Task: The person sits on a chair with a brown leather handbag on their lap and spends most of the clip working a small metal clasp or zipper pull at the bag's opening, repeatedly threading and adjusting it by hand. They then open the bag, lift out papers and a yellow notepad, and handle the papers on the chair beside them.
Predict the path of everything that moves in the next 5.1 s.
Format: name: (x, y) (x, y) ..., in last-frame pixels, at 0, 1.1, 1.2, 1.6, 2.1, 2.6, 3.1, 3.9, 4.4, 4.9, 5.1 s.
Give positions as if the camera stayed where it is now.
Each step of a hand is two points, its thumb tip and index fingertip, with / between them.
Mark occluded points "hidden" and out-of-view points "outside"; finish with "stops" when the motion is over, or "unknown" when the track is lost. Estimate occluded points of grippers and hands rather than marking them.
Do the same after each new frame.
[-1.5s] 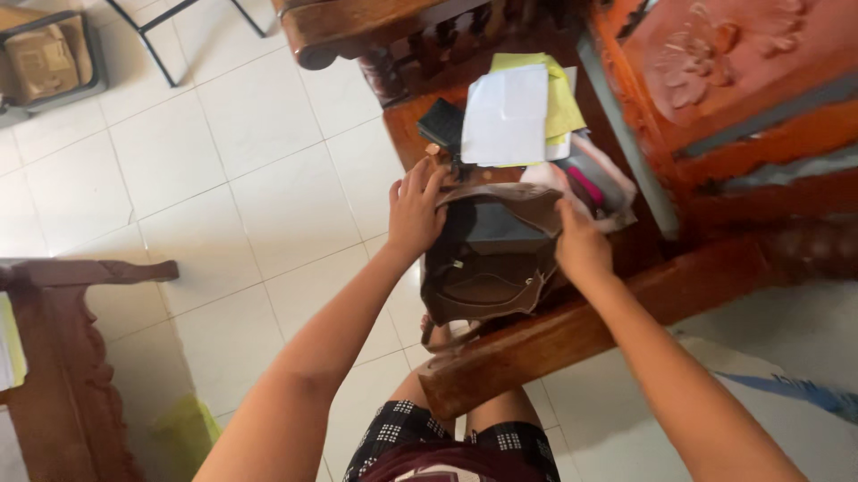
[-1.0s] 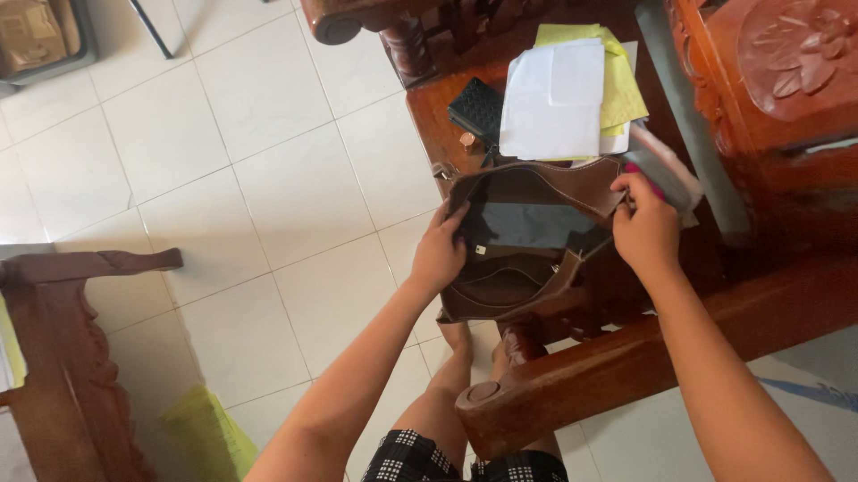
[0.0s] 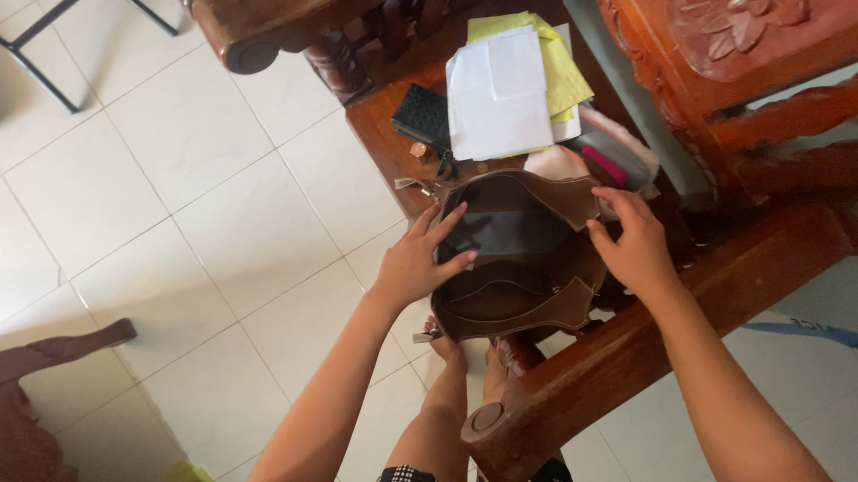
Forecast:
brown leather handbag: (516, 254) (509, 193) (510, 195) (520, 191) (519, 185) (503, 261) stops
large white printed sheet: (497, 98) (497, 98) (481, 83) (492, 84) (500, 34) (508, 109) (437, 176) (444, 165) (413, 175) (395, 176) (397, 178)
small folded white paper: (515, 66) (515, 66) (498, 54) (511, 51) outside (568, 49) (548, 134) (481, 141) (464, 146) outside outside
left hand: (473, 258)/(460, 204) (427, 87)/(441, 97) (426, 89)/(440, 99) (417, 105)/(429, 111) (438, 105)/(442, 101) (468, 114)/(462, 105) (403, 187)/(407, 184) (454, 203)/(427, 172) (413, 206)/(415, 189) (385, 200)/(369, 184) (382, 197)/(364, 183)
right hand: (590, 222)/(594, 189) (531, 67)/(532, 67) (521, 67)/(532, 72) (519, 78)/(541, 64) (537, 20)/(537, 14) (584, 89)/(568, 81) (573, 160)/(577, 118) (505, 202)/(498, 183) (501, 195)/(486, 170) (455, 19)/(454, 4) outside

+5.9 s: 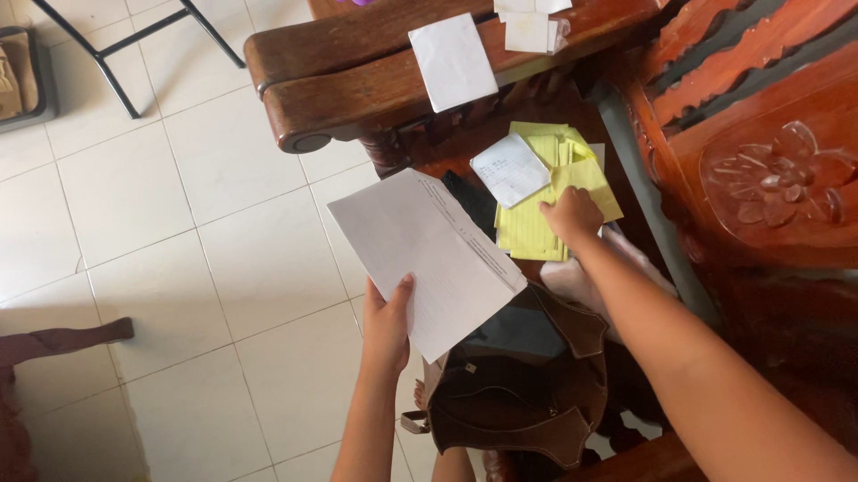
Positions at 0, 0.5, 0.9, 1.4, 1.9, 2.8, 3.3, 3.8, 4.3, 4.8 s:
large white printed sheet: (426, 258) (433, 261) (435, 266) (434, 266) (443, 262) (518, 233) (498, 215) (493, 227) (494, 232) (505, 240)
folded yellow lined paper stack: (536, 208) (536, 208) (544, 205) (560, 199) (605, 261) (492, 345) (484, 293) (472, 246) (474, 250) (485, 266)
crumpled handwritten yellow sheet: (590, 185) (590, 185) (590, 185) (590, 185) (590, 185) (590, 185) (590, 185) (536, 182) (538, 182) (601, 155)
left hand: (408, 279)/(394, 258) (414, 281)/(398, 260) (417, 282)/(404, 262) (415, 282)/(404, 260) (417, 274)/(413, 253) (439, 274)/(450, 264) (441, 269)/(448, 257) (429, 255)/(430, 249) (431, 258)/(433, 253) (444, 260)/(436, 244)
right hand: (540, 206)/(568, 202) (535, 233)/(562, 225) (539, 232)/(571, 234) (553, 229)/(557, 216) (616, 238)/(602, 225) (512, 334)/(507, 331) (514, 295)/(508, 271) (535, 204)/(570, 193) (535, 221)/(557, 192) (602, 201)/(600, 191)

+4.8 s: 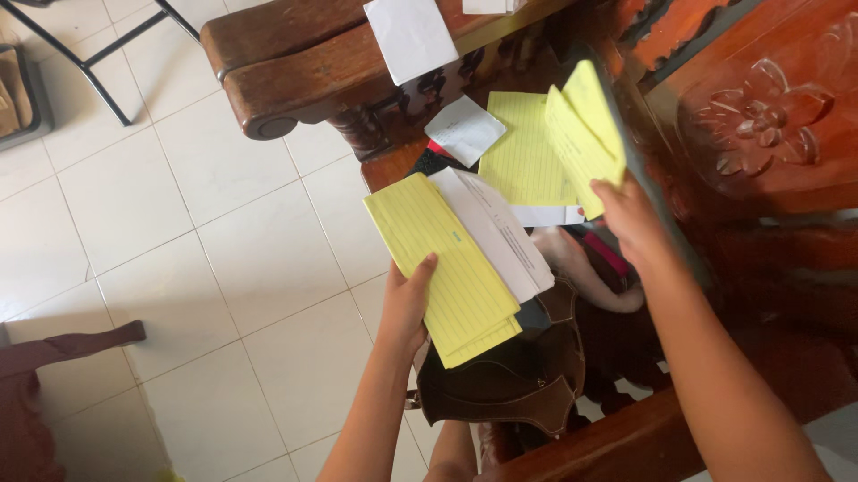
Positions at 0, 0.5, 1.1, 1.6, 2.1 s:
large white printed sheet: (493, 230) (452, 166) (512, 222) (390, 160) (409, 136)
folded yellow lined paper stack: (442, 268) (451, 256) (400, 243) (387, 229) (376, 217)
crumpled handwritten yellow sheet: (586, 137) (499, 261) (405, 349) (454, 295) (464, 275)
left hand: (431, 255)/(425, 238) (442, 252)/(438, 233) (461, 274)/(454, 252) (445, 277)/(431, 251) (425, 263)/(415, 241)
right hand: (595, 183)/(594, 173) (526, 282)/(526, 240) (466, 339)/(470, 290) (540, 286)/(543, 253) (522, 276)/(522, 241)

